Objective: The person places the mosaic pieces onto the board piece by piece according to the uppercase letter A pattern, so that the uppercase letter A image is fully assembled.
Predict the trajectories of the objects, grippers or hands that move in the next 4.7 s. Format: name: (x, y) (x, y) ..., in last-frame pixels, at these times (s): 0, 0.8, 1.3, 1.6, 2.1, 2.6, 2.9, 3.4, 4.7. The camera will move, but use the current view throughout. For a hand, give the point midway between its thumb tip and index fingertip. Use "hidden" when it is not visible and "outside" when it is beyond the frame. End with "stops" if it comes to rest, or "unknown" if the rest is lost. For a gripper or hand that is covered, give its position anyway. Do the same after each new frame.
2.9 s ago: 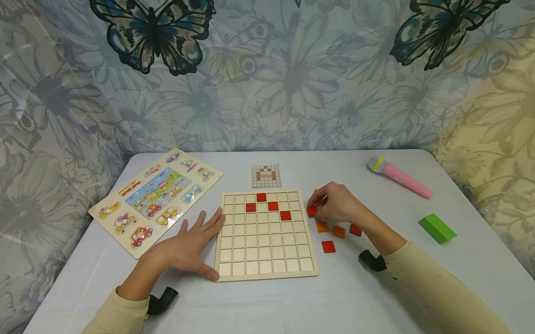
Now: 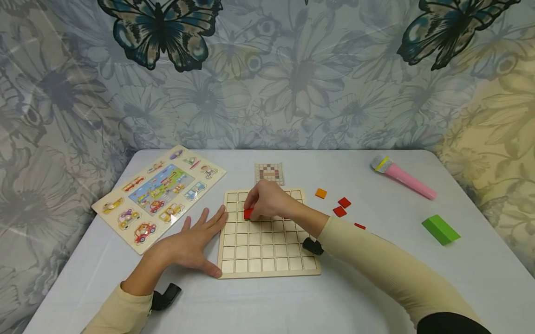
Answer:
right hand: (256, 217) (249, 218) (249, 219) (249, 218) (250, 218) (259, 213) (272, 206) (302, 199) (353, 199)

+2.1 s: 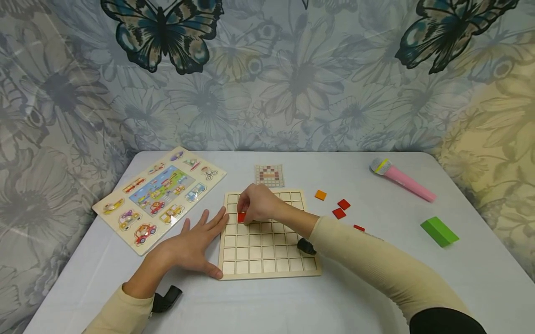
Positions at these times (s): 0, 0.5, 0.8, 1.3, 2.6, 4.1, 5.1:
right hand: (250, 220) (258, 214) (272, 208) (302, 201) (352, 201) (352, 206) (346, 203)

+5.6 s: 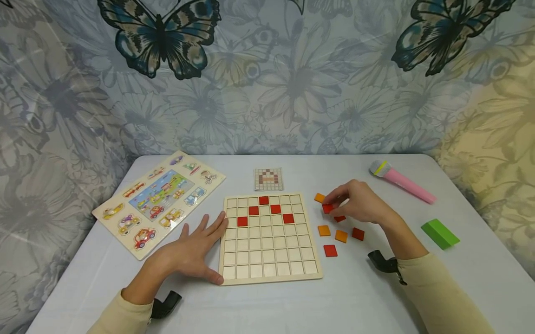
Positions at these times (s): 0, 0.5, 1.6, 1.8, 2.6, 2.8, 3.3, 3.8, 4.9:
red square mosaic tile: (329, 208) (315, 214) (295, 225) (293, 227) stops
right hand: (335, 210) (322, 218) (304, 228) (302, 229) (297, 232) (297, 232) (298, 232) (307, 227) (338, 250)

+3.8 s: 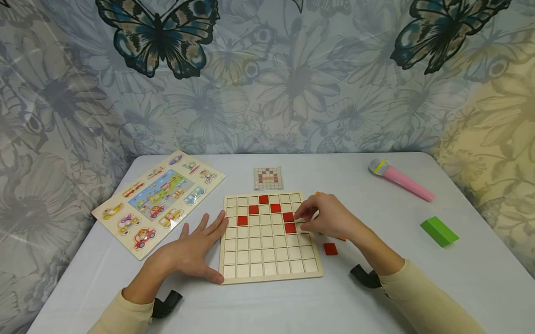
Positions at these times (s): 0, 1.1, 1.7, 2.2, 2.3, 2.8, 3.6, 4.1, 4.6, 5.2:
red square mosaic tile: (330, 249) (330, 249) (330, 249) (330, 248) (330, 249) (329, 249) (329, 247) (324, 243) (311, 238) (289, 234)
right hand: (307, 225) (337, 248) (338, 252) (338, 251) (338, 251) (338, 251) (336, 250) (330, 246) (317, 240) (295, 237)

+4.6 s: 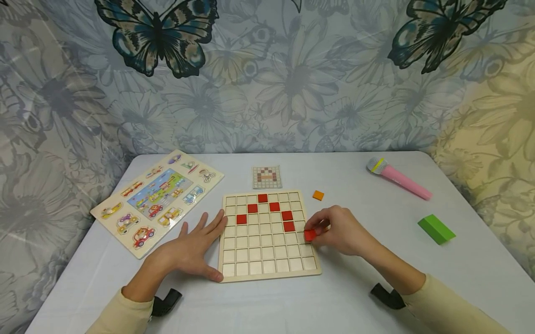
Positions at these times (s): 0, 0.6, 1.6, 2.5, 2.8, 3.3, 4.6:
red square mosaic tile: (310, 236) (288, 232) (253, 228) (242, 229) stops
right hand: (316, 238) (294, 235) (260, 232) (250, 233) (250, 233) (249, 233) (261, 227)

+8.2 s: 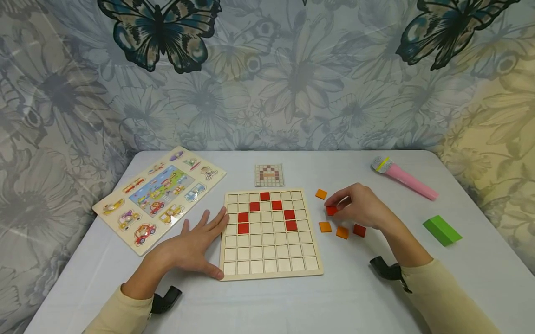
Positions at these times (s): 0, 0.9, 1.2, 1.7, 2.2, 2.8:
red square mosaic tile: (332, 211) (310, 224) (305, 229) (299, 234) (296, 237) (294, 237)
right hand: (337, 212) (318, 226) (311, 231) (307, 236) (304, 238) (303, 239)

